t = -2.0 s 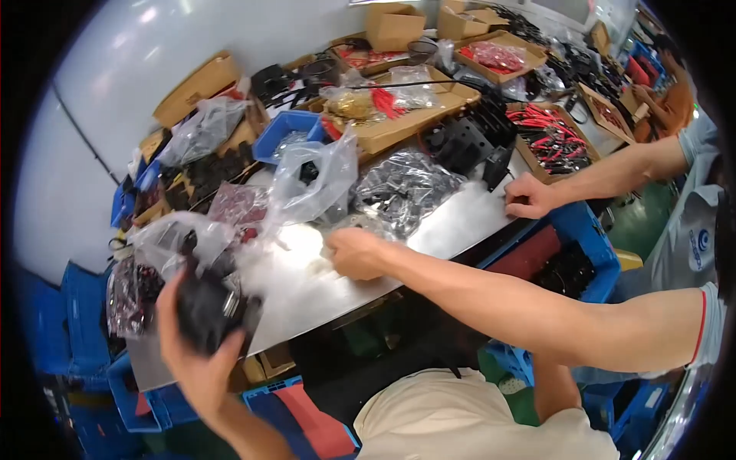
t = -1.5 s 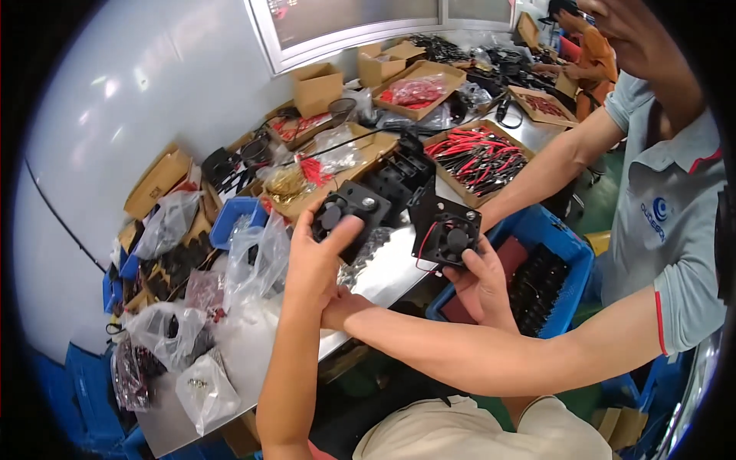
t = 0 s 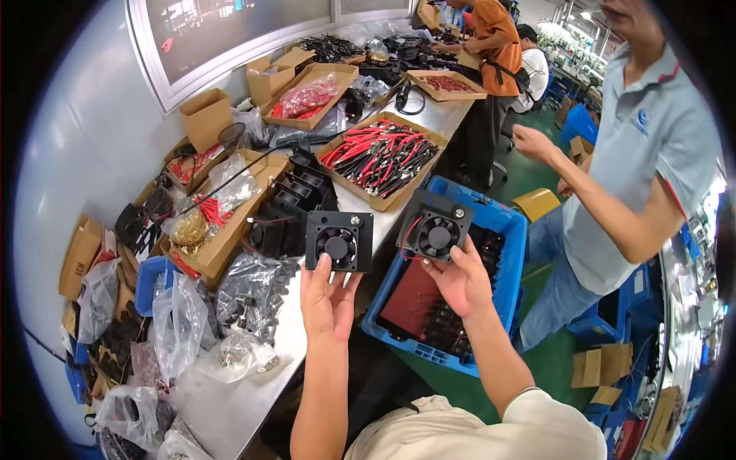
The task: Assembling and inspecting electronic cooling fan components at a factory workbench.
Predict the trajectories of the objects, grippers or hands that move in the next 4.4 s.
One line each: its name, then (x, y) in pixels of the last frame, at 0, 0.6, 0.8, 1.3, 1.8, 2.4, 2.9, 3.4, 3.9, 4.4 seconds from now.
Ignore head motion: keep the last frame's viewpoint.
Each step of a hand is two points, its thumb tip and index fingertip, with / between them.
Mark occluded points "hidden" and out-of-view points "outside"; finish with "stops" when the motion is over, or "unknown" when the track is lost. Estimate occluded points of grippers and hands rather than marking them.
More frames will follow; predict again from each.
black fan on bracket with long red wire: (339, 242) (329, 243) (324, 247) (315, 250) (337, 247) (402, 223) (441, 234) (511, 201) (489, 190) (464, 215)
black fan on bracket with looped red wire: (436, 228) (424, 237) (423, 241) (415, 236) (401, 233) (611, 115) stops
left hand: (327, 256)/(321, 243) (314, 264)/(310, 251) (304, 264)/(309, 254) (284, 265)/(299, 242) (326, 258)/(331, 235) (396, 241)/(391, 208) (443, 263)/(430, 218) (370, 340)/(372, 323) (356, 373)/(357, 363) (363, 359)/(359, 344)
right hand: (457, 248)/(451, 224) (432, 251)/(430, 227) (426, 252)/(425, 229) (419, 250)/(416, 225) (435, 256)/(416, 235) (427, 238)/(429, 205) (468, 241)/(459, 221) (513, 226)/(528, 197) (497, 221)/(511, 192) (462, 241)/(472, 215)

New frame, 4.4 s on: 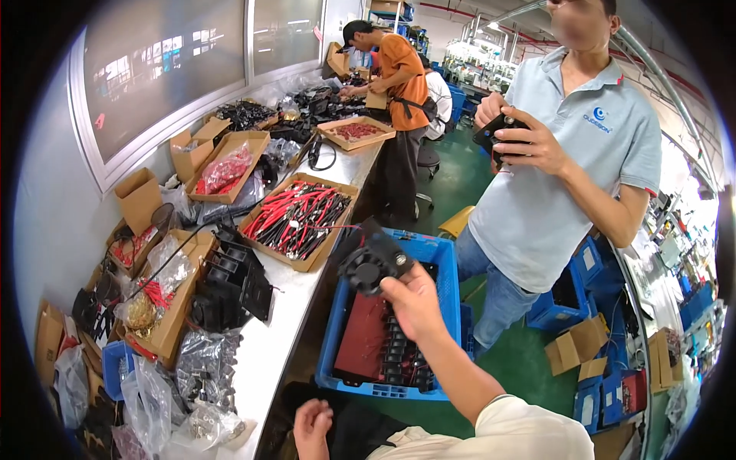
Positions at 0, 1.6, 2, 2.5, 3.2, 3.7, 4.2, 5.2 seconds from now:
black fan on bracket with long red wire: (374, 262) outside hidden hidden hidden hidden hidden hidden
black fan on bracket with looped red wire: (498, 136) outside hidden hidden hidden hidden hidden hidden
right hand: (378, 287)/(383, 260) outside unknown

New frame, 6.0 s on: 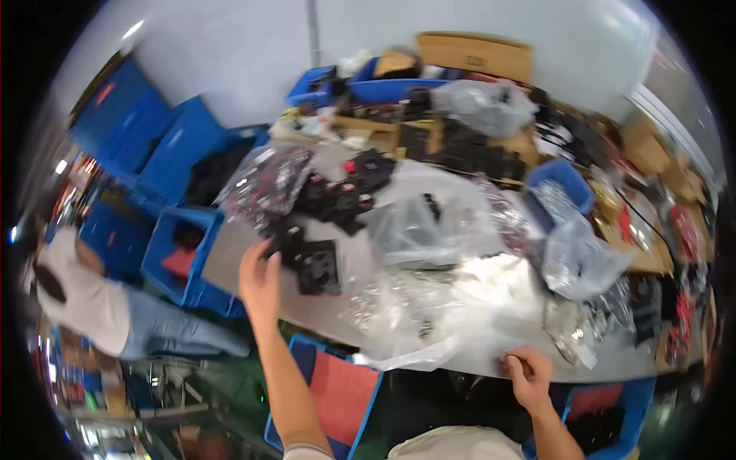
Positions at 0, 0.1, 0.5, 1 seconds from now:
left hand: (268, 260)/(259, 248) (254, 274)/(246, 261) (235, 277)/(226, 261) (266, 296)/(253, 279)
right hand: (506, 361)/(503, 356) (501, 366)/(495, 359) (603, 451)/(583, 439) unknown

